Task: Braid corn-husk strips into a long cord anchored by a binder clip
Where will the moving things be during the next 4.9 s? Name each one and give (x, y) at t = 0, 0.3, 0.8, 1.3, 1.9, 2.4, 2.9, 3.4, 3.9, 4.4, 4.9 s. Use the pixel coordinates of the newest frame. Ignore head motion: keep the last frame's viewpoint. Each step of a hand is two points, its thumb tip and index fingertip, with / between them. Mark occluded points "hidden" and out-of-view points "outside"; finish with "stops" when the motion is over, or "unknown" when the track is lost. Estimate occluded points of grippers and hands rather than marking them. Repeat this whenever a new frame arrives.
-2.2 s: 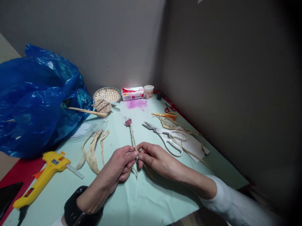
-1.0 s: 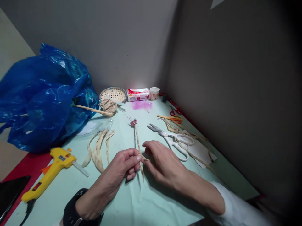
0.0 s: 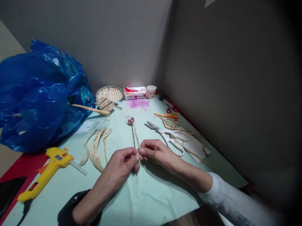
long corn-husk strip: (193, 154) (193, 154) (193, 154) (193, 154) (193, 154) (193, 154) (193, 154) (193, 150) (202, 136) (145, 147) (144, 153)
left hand: (140, 156)/(139, 165) (143, 158)/(139, 172) (142, 145)/(141, 153) (144, 151)/(142, 158) (145, 149)/(139, 157) (146, 149)/(138, 158) unknown
right hand: (138, 151)/(143, 157) (139, 149)/(139, 155) (141, 152)/(137, 158) (143, 155)/(143, 152) (149, 150)/(147, 154) (147, 155)/(145, 159) (183, 117)/(175, 122) (182, 142)/(181, 145) (176, 115)/(175, 120) (146, 143)/(150, 146) (146, 151)/(147, 157)

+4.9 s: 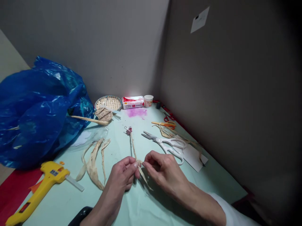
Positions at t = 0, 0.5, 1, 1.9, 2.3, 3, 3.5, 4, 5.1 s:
long corn-husk strip: (143, 164) (184, 174) (185, 173) (155, 179) (142, 169) (184, 192) (143, 177) (138, 179) (165, 200)
left hand: (142, 160)/(137, 167) (141, 161)/(137, 168) (141, 160)/(137, 168) (142, 161)/(140, 168) (142, 162)/(139, 168) (141, 162)/(139, 169) (140, 162)/(137, 170) (140, 161)/(137, 167) (134, 174)/(140, 171)
right hand: (144, 162)/(146, 169) (143, 169)/(142, 174) (144, 171)/(142, 175) (142, 164)/(146, 168) (145, 170)/(143, 176) (146, 197)/(137, 184) (148, 188)/(135, 177) (136, 169)/(140, 171) (135, 167)/(137, 175)

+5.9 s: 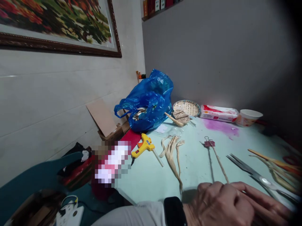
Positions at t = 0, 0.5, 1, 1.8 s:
braided corn-husk cord with binder clip: (221, 165) (231, 171) (233, 172) (228, 171)
long corn-husk strip: outside outside outside (237, 200)
left hand: (243, 205)/(244, 206) (222, 183)/(225, 190) (248, 194)/(232, 195) (246, 197)/(232, 198)

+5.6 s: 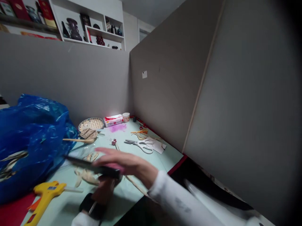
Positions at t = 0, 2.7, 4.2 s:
long corn-husk strip: (134, 184) (125, 170) (129, 182)
black smartphone: (92, 167) (162, 150) (162, 150)
left hand: (124, 156)/(125, 154) (128, 157)/(124, 165) (125, 160)/(124, 165)
right hand: (120, 156)/(118, 146) (134, 120)/(134, 119) (128, 158)/(130, 168)

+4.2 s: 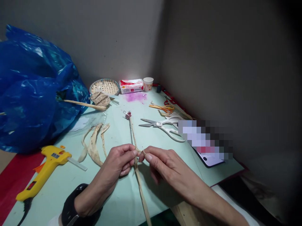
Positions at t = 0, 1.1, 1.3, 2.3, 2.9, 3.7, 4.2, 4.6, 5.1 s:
long corn-husk strip: (142, 195) (141, 185) (141, 186) (144, 191) (142, 162) (140, 168) (141, 173) (142, 179) (149, 153)
left hand: (140, 149)/(138, 156) (140, 149)/(139, 154) (141, 149)/(137, 154) (140, 148)/(139, 162) (145, 150)/(143, 158) (143, 148)/(140, 160) (142, 148)/(139, 159) (140, 153)/(141, 157) (138, 156)/(141, 153)
right hand: (145, 154)/(147, 171) (138, 151)/(139, 157) (140, 151)/(142, 158) (142, 154)/(145, 162) (145, 152)/(146, 161) (143, 149)/(146, 160) (140, 154)/(139, 157) (141, 150)/(141, 158) (142, 152)/(145, 155)

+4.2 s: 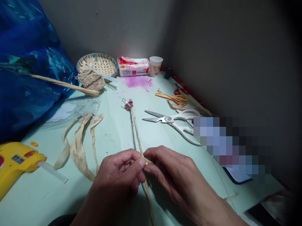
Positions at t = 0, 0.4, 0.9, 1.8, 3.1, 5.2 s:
braided corn-husk cord with binder clip: (138, 137) (139, 138) (140, 137) (139, 138) (145, 136) hidden
long corn-husk strip: (149, 201) (150, 211) (160, 165) (139, 169) (153, 163) hidden
left hand: (149, 157)/(145, 173) (146, 164)/(147, 169) (143, 168)/(148, 162) (143, 183)/(150, 172) (155, 155)/(149, 164) unknown
right hand: (147, 165)/(144, 168) (148, 160)/(148, 172) (150, 161)/(155, 169) (147, 161)/(146, 166) (158, 158)/(157, 168) unknown

